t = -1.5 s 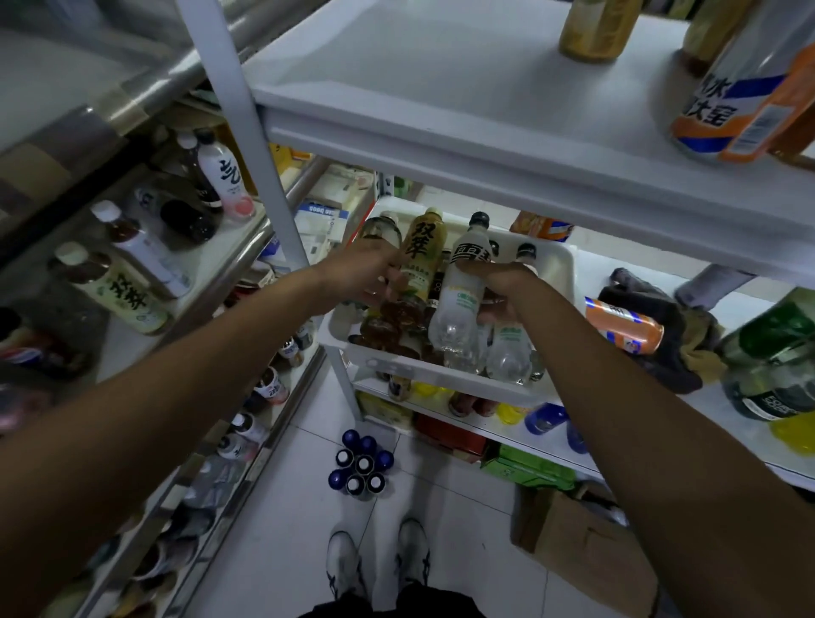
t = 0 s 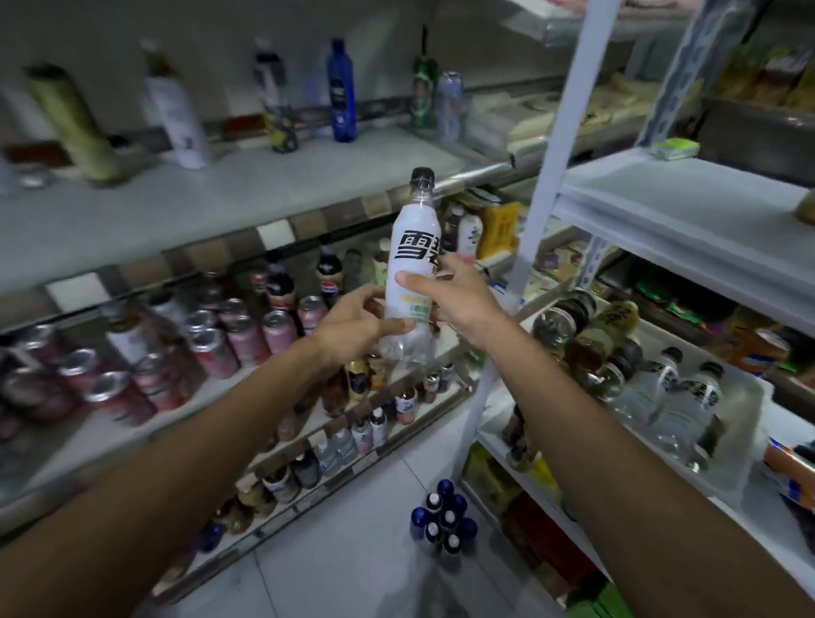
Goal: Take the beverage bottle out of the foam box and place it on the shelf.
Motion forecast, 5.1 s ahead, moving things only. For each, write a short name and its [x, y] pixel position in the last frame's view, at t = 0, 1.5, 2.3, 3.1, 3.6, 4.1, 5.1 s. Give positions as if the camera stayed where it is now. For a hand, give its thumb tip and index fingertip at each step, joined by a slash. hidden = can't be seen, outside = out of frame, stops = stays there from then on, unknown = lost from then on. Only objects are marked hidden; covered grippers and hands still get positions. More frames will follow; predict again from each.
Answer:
white-label Sprite bottle with black cap: [413, 268] outside outside outside outside stops
left hand: [406, 325]/[392, 299] [0, 217]/outside outside outside outside [229, 181]/[241, 182] [578, 298]/[579, 301]
right hand: [384, 273]/[403, 264] outside outside outside [40, 193]/[53, 180] [267, 188]/[274, 174] [610, 312]/[614, 314]

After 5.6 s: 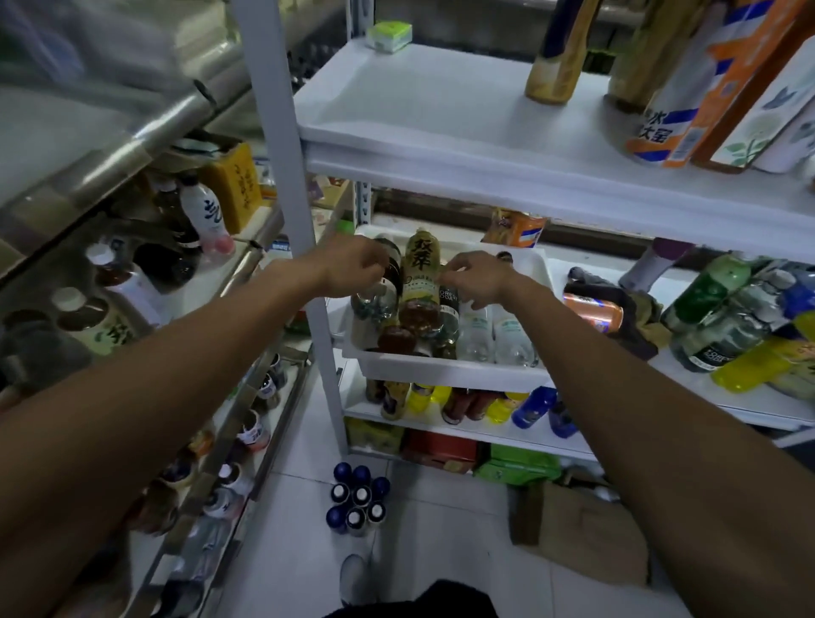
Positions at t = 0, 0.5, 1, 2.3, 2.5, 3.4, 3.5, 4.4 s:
yellow-label tea bottle: [420, 280] [420, 280] [418, 288] [218, 385] outside hidden hidden hidden
left hand: [380, 268]/[382, 268] [371, 259]/[379, 261] [369, 260]/[378, 260] [241, 465]/[203, 415] [49, 597]/outside unknown
right hand: [435, 272]/[443, 277] [394, 258]/[423, 273] [406, 272]/[422, 283] [211, 426]/[213, 374] outside/[18, 421] unknown

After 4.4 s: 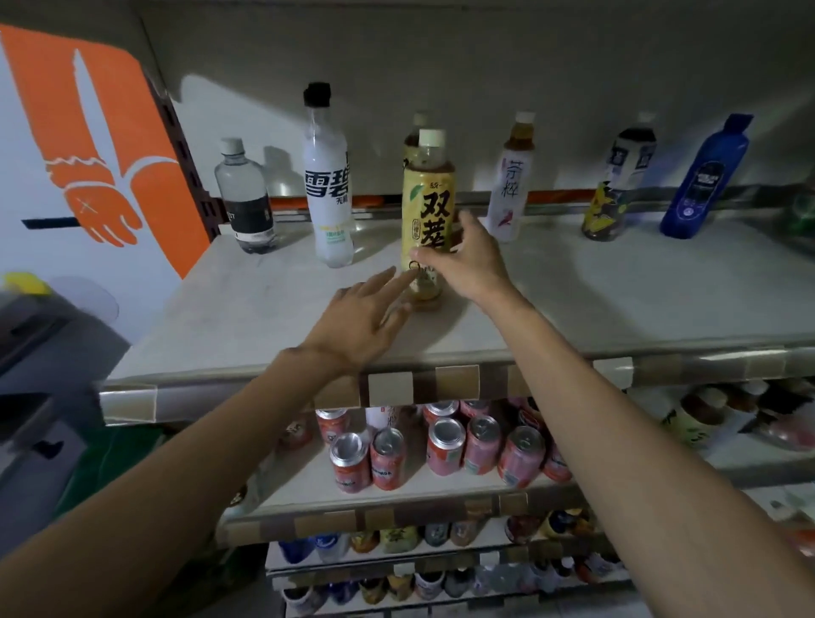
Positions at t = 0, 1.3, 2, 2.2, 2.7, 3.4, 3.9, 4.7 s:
yellow-label tea bottle: [428, 217] [421, 197] stops
left hand: [410, 298]/[415, 264] [424, 276]/[423, 253] [545, 338]/[550, 307] [659, 412]/[665, 378] outside outside outside outside
right hand: [410, 249]/[438, 224] [428, 232]/[444, 208] [588, 340]/[592, 313] [709, 428]/[717, 398] outside outside outside outside

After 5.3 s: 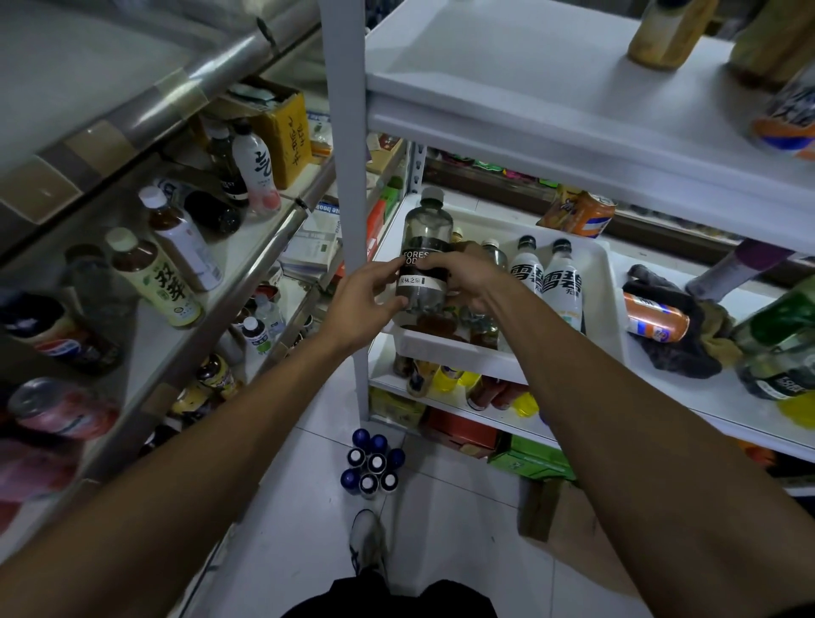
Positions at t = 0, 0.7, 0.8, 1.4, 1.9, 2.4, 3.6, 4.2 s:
clear Forest Soda bottle with black label: [424, 254] [352, 289] [286, 311] hidden hidden hidden hidden hidden
left hand: [404, 301]/[404, 256] [349, 376]/[331, 347] [294, 412]/[291, 389] unknown
right hand: [413, 267]/[427, 265] [337, 331]/[339, 282] [283, 361]/[278, 295] unknown

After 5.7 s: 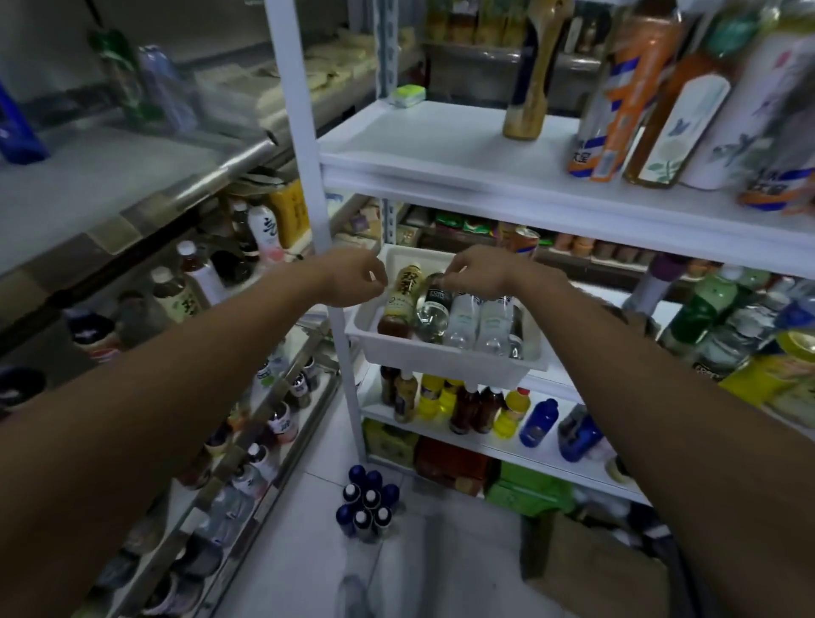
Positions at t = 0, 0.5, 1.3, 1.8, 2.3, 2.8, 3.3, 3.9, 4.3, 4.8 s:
white-label Sprite bottle with black cap: [497, 319] [497, 319] [497, 317] [495, 300] [453, 280] [348, 299] [53, 355] outside outside hidden
left hand: [384, 281]/[387, 283] [443, 283]/[447, 288] [461, 306]/[474, 310] [480, 288]/[477, 307] [448, 308]/[449, 300] [359, 343]/[338, 328] [123, 439]/[83, 417] outside outside unknown
right hand: [439, 279]/[447, 283] [493, 293]/[501, 303] [479, 306]/[494, 315] [480, 289]/[488, 301] [443, 267]/[450, 279] [325, 300]/[337, 301] [41, 389]/[64, 355] outside unknown

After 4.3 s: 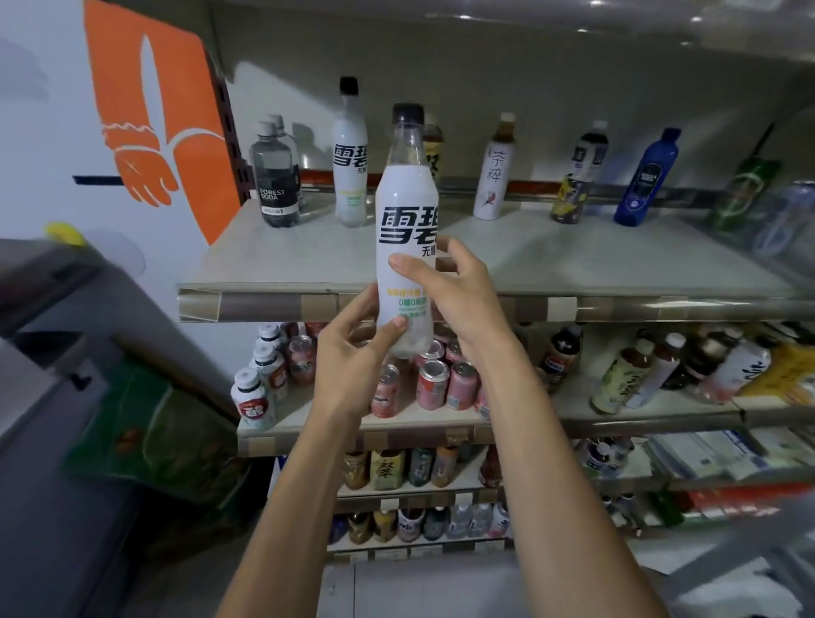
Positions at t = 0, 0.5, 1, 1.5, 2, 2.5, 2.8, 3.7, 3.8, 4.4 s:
white-label Sprite bottle with black cap: [406, 232] [350, 181] [354, 163] [349, 158] [351, 179] [351, 179] [351, 179] hidden hidden hidden
left hand: [403, 321]/[387, 282] [344, 246]/[329, 215] [350, 249]/[348, 221] [343, 240]/[344, 220] [344, 254]/[352, 224] [475, 269]/[493, 247] [662, 340]/[682, 327] outside outside outside
right hand: [392, 260]/[410, 243] [332, 228]/[358, 193] [339, 201]/[361, 180] [332, 203]/[357, 183] [350, 223]/[355, 219] [494, 272]/[507, 265] [686, 366]/[699, 359] outside outside outside

